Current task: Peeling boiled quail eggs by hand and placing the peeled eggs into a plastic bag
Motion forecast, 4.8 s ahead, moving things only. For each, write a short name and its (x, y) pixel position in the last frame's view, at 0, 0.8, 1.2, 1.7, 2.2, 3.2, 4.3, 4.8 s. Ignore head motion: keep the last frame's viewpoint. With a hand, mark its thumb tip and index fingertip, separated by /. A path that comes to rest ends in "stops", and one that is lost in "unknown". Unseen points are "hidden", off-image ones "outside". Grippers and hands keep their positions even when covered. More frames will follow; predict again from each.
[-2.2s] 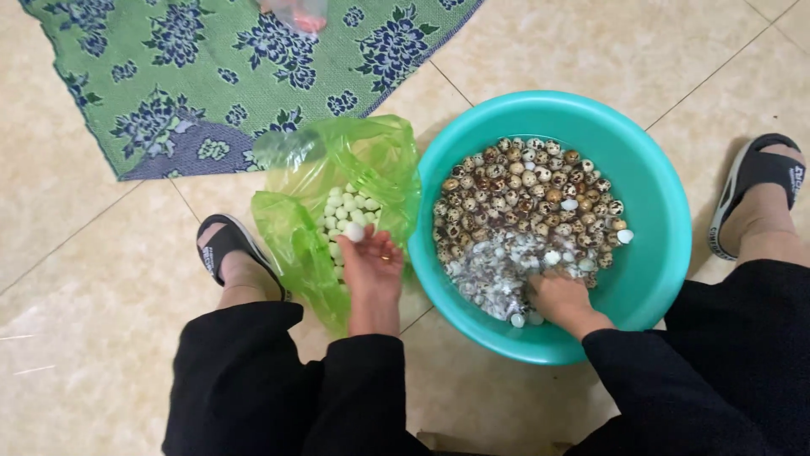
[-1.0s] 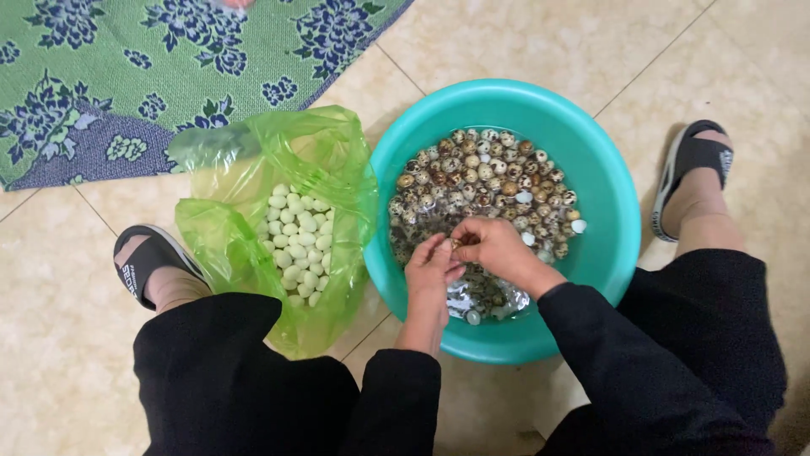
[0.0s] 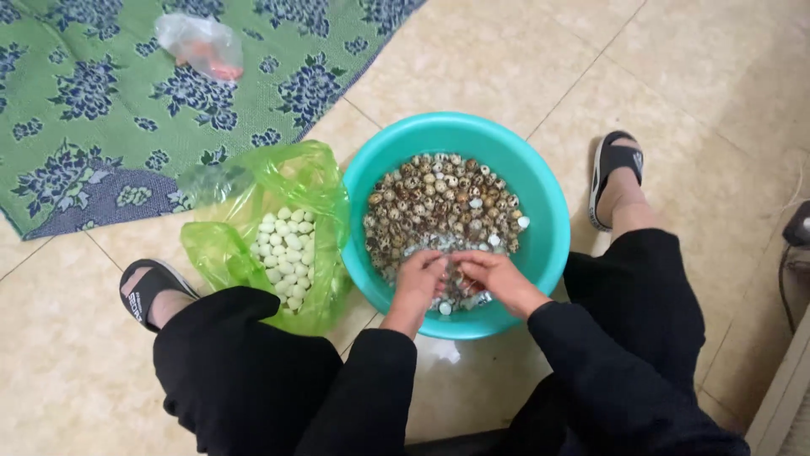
quail egg: (451, 262) (470, 221) (469, 212) (465, 216) (463, 229) (474, 228) (468, 231) (468, 235)
left hand: (443, 260)/(442, 256) (473, 234)/(467, 226) (470, 231)/(463, 219) (465, 237)/(460, 229) (473, 245)/(463, 229) (484, 243)/(473, 229) (461, 232)/(457, 225) (469, 240)/(463, 230)
right hand: (466, 267)/(454, 257) (485, 213)/(469, 200) (483, 215)/(467, 201) (476, 222)/(463, 216) (471, 223)/(468, 213) (481, 218)/(476, 212) (479, 236)/(479, 234) (481, 242)/(484, 242)

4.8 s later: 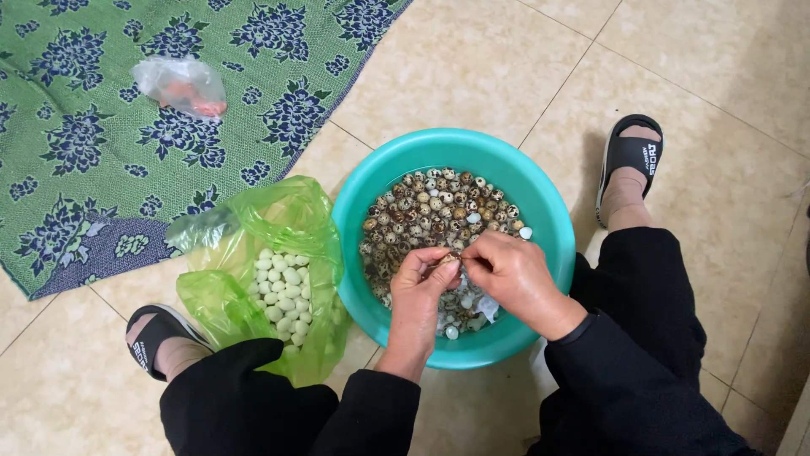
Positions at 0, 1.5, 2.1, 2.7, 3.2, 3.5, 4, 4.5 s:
left hand: (455, 263)/(449, 253) (463, 277)/(452, 240) (461, 270)/(450, 241) (464, 269)/(450, 246) (467, 275)/(453, 254) (469, 276)/(457, 255) (472, 273)/(462, 242) (474, 274)/(460, 240)
right hand: (466, 265)/(470, 265) (474, 264)/(475, 266) (484, 262)/(482, 260) (480, 265)/(477, 257) (475, 265)/(473, 266) (476, 264)/(474, 268) (481, 270)/(482, 273) (490, 264)/(488, 256)

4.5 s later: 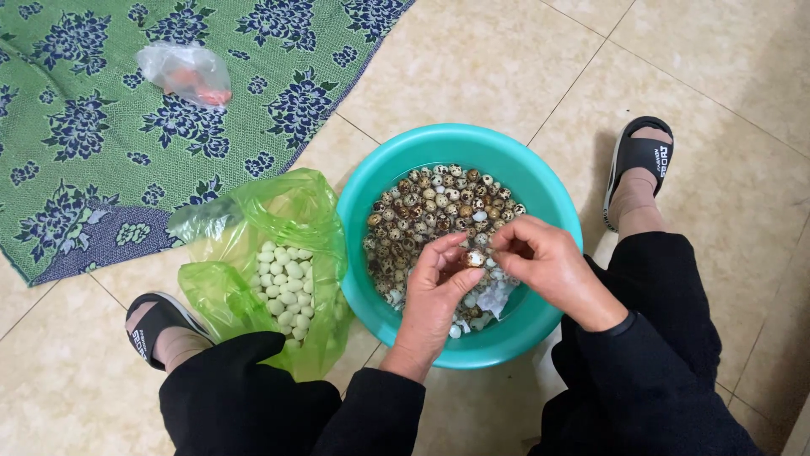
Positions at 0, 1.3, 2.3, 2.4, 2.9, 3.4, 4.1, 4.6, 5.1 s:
left hand: (484, 271)/(470, 237) (482, 274)/(468, 247) (480, 277)/(469, 256) (481, 279)/(470, 256) (486, 275)/(473, 244) (475, 266)/(465, 239) (484, 271)/(463, 254) (484, 272)/(473, 252) (481, 272)/(471, 254)
right hand: (499, 261)/(497, 254) (497, 267)/(495, 264) (490, 267)/(492, 271) (493, 267)/(494, 270) (499, 271)/(497, 275) (498, 261)/(498, 256) (491, 259)/(491, 266) (498, 259)/(500, 265) (499, 265)/(498, 266)

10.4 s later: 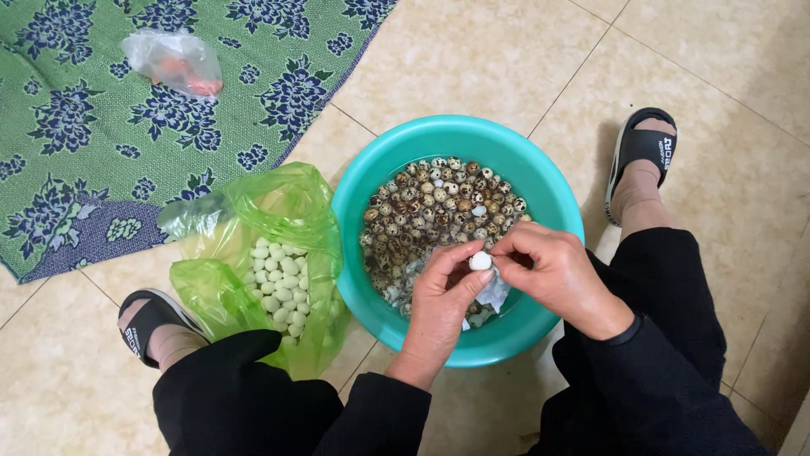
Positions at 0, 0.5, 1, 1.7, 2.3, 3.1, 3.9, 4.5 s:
left hand: (493, 275)/(482, 243) (480, 265)/(474, 234) (489, 272)/(477, 245) (498, 280)/(477, 256) (484, 266)/(477, 239) (486, 272)/(473, 247) stops
right hand: (497, 262)/(500, 266) (504, 263)/(509, 270) (510, 262)/(512, 258) (502, 266)/(502, 274) (514, 263)/(514, 267) (497, 262)/(497, 262) stops

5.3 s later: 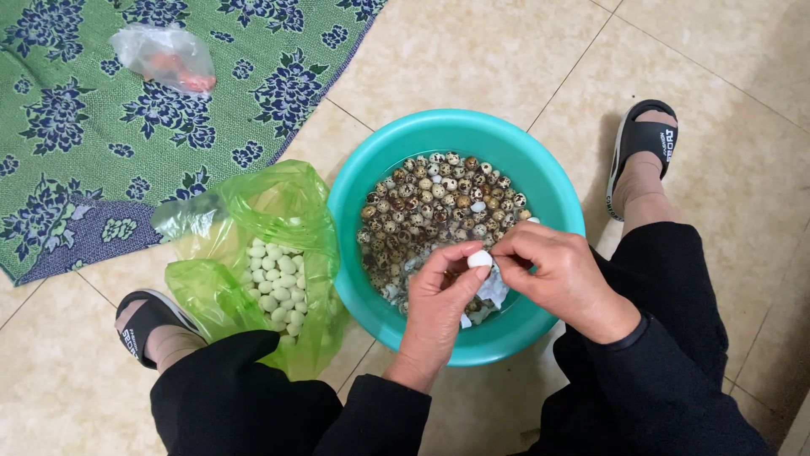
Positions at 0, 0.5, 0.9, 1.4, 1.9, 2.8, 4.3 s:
quail egg: (480, 260) (478, 260) (481, 259) (472, 264) (458, 259) (473, 260) (473, 261)
left hand: (485, 271)/(477, 245) (486, 270)/(476, 246) (484, 268)/(473, 232) (484, 270)/(473, 254) (458, 259)/(458, 241) (479, 266)/(467, 250) (476, 266)/(469, 247)
right hand: (500, 255)/(500, 266) (499, 255)/(498, 266) (507, 254)/(507, 264) (505, 253)/(509, 262) (512, 257)/(517, 252) (491, 251)/(493, 260) (494, 255)/(489, 259)

